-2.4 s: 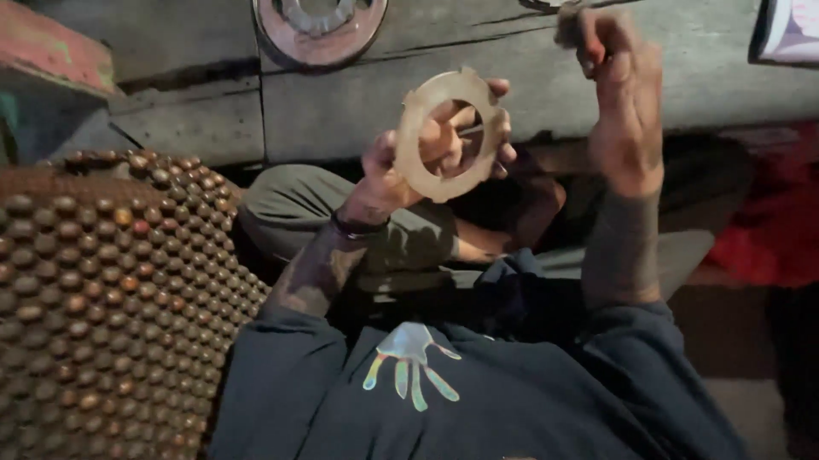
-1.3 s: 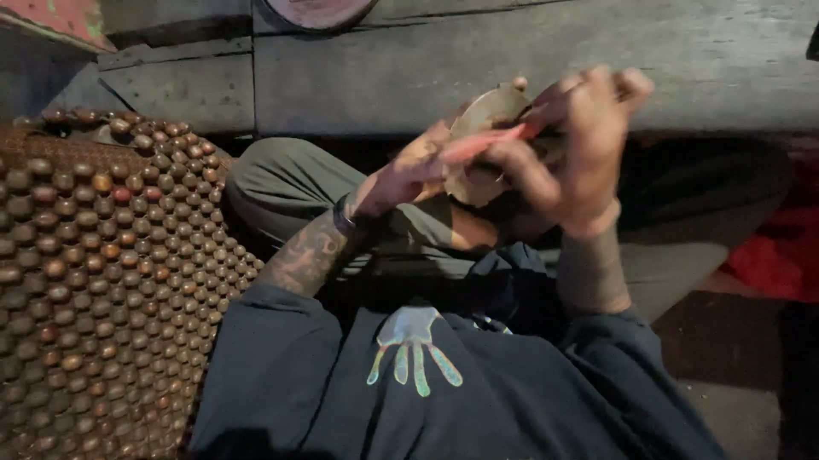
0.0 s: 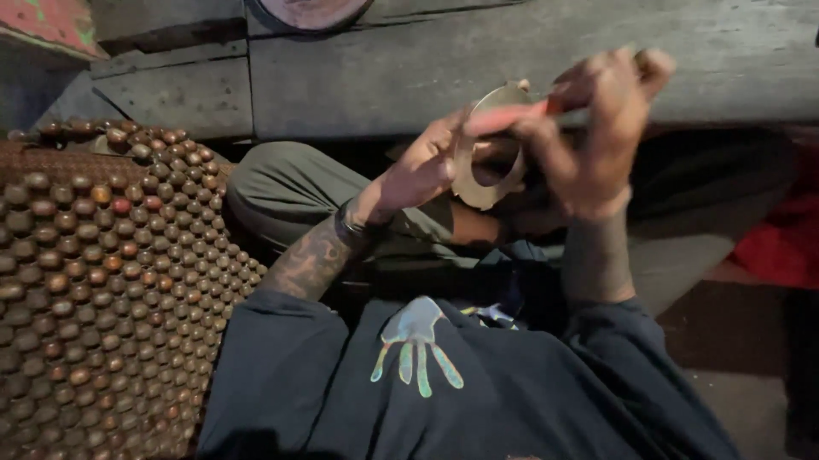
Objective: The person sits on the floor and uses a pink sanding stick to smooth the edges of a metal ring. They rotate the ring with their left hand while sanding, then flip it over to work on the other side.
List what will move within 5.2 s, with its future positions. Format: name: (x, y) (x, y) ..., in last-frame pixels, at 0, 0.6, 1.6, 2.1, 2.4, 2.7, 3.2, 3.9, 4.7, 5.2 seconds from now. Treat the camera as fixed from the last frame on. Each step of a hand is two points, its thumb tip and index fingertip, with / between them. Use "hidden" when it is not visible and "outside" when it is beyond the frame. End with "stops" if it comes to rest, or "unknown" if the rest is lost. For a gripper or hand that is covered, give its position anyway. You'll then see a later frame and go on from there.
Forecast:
brownish notched metal ring: (495, 146) (502, 142) (510, 136) (517, 136) (524, 121) (520, 109) (496, 38) (498, 3) outside outside
pink sanding stick: (522, 115) (521, 116) (555, 70) (541, 117) (560, 41) (619, 58) (557, 25) outside outside (510, 16)
left hand: (456, 168)/(513, 109) (468, 190)/(505, 85) (484, 184)/(514, 69) (490, 175)/(524, 67) (499, 177)/(531, 71) (512, 164)/(520, 48) (498, 81)/outside outside outside outside
right hand: (509, 121)/(549, 102) (512, 125)/(546, 108) (550, 96)/(580, 78) (544, 122)/(582, 93) (583, 38)/(616, 48) (625, 57)/(642, 53) (571, 45)/(596, 43) outside (560, 0)/outside (545, 7)/outside

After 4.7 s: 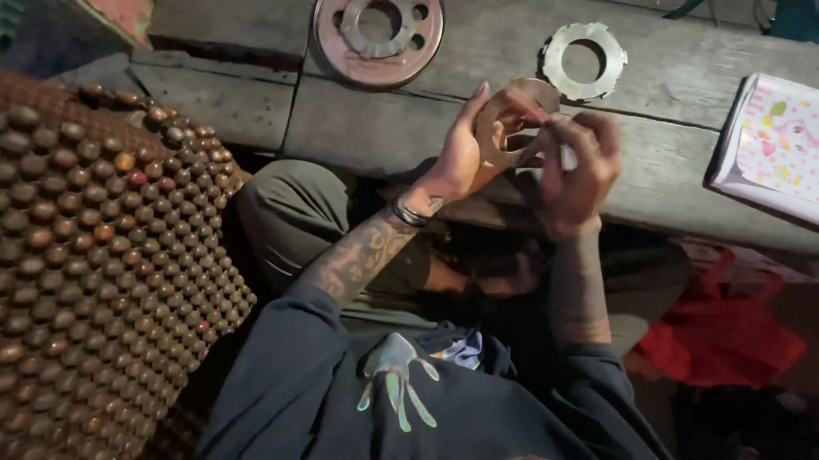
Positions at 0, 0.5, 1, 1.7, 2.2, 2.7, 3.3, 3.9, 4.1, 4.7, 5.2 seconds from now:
pink sanding stick: (537, 112) (513, 133) (544, 117) (516, 135) (535, 124) (546, 120) (539, 127) (519, 134) (533, 130) (526, 132) (539, 125)
left hand: (482, 87)/(526, 120) (487, 88)/(529, 122) (490, 85)/(540, 113) (491, 87)/(535, 131) (486, 91)/(531, 118) (489, 88)/(537, 124) (490, 91)/(543, 114) (485, 92)/(536, 123) (487, 93)/(535, 115) (488, 93)/(539, 133) (489, 96)/(534, 133)

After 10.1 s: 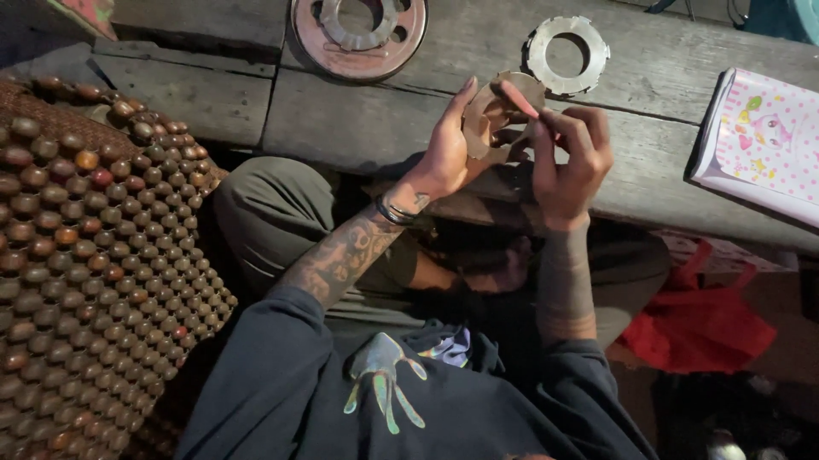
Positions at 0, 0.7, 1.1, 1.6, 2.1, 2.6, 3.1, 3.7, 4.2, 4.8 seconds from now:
pink sanding stick: (526, 107) (514, 114) (510, 119) (516, 112) (524, 108) (514, 113) (503, 122) stops
left hand: (472, 80)/(521, 120) (468, 80)/(512, 121) (469, 82)/(514, 125) (468, 83)/(519, 100) (469, 82)/(522, 119) (467, 81)/(511, 116) (466, 81)/(507, 128) (467, 82)/(506, 130) (469, 82)/(512, 125) (465, 84)/(513, 124)

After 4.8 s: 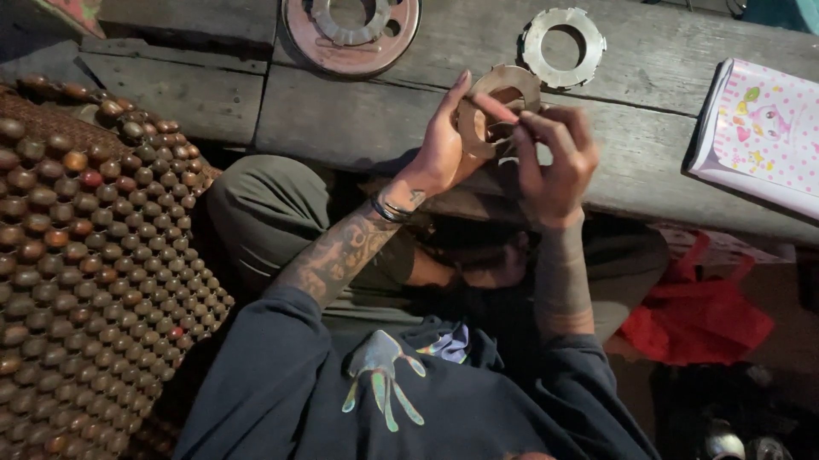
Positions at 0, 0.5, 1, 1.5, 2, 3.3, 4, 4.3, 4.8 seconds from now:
left hand: (462, 76)/(512, 117) (464, 76)/(510, 120) (463, 75)/(513, 114) (462, 77)/(506, 127) (464, 77)/(514, 100) (461, 75)/(512, 104) (461, 78)/(515, 96) (460, 77)/(511, 120) (461, 78)/(503, 127)

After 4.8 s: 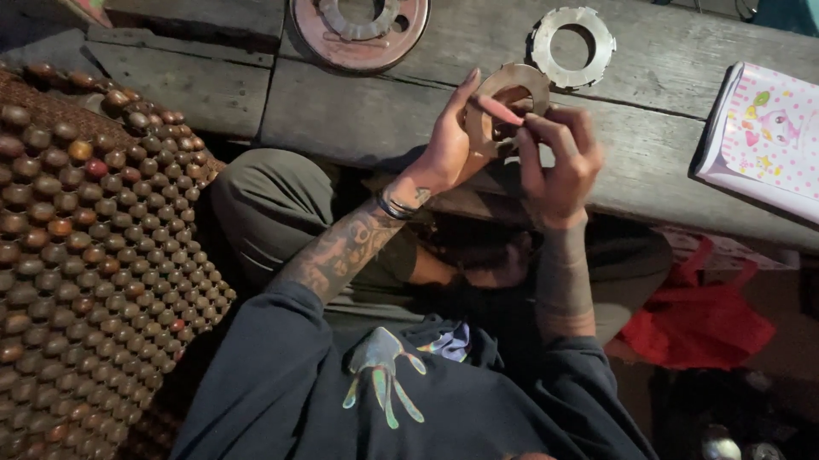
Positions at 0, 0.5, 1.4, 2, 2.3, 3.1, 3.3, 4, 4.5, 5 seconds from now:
pink sanding stick: (509, 115) (529, 103) (539, 99) (535, 100) (530, 98) (517, 106) (512, 111) (522, 104) (519, 109) (527, 103)
left hand: (473, 74)/(514, 124) (480, 78)/(526, 100) (483, 84)/(536, 83) (474, 79)/(533, 69) (474, 86)/(502, 105) (475, 83)/(513, 121) (475, 84)/(517, 119) (474, 79)/(519, 107) (481, 83)/(522, 117) (478, 84)/(530, 113)
right hand: (528, 127)/(534, 115) (536, 123)/(544, 112) (546, 118)/(550, 110) (543, 118)/(548, 110) (537, 116)/(543, 109) (530, 124)/(536, 110) (530, 124)/(536, 113) (532, 122)/(539, 111) stops

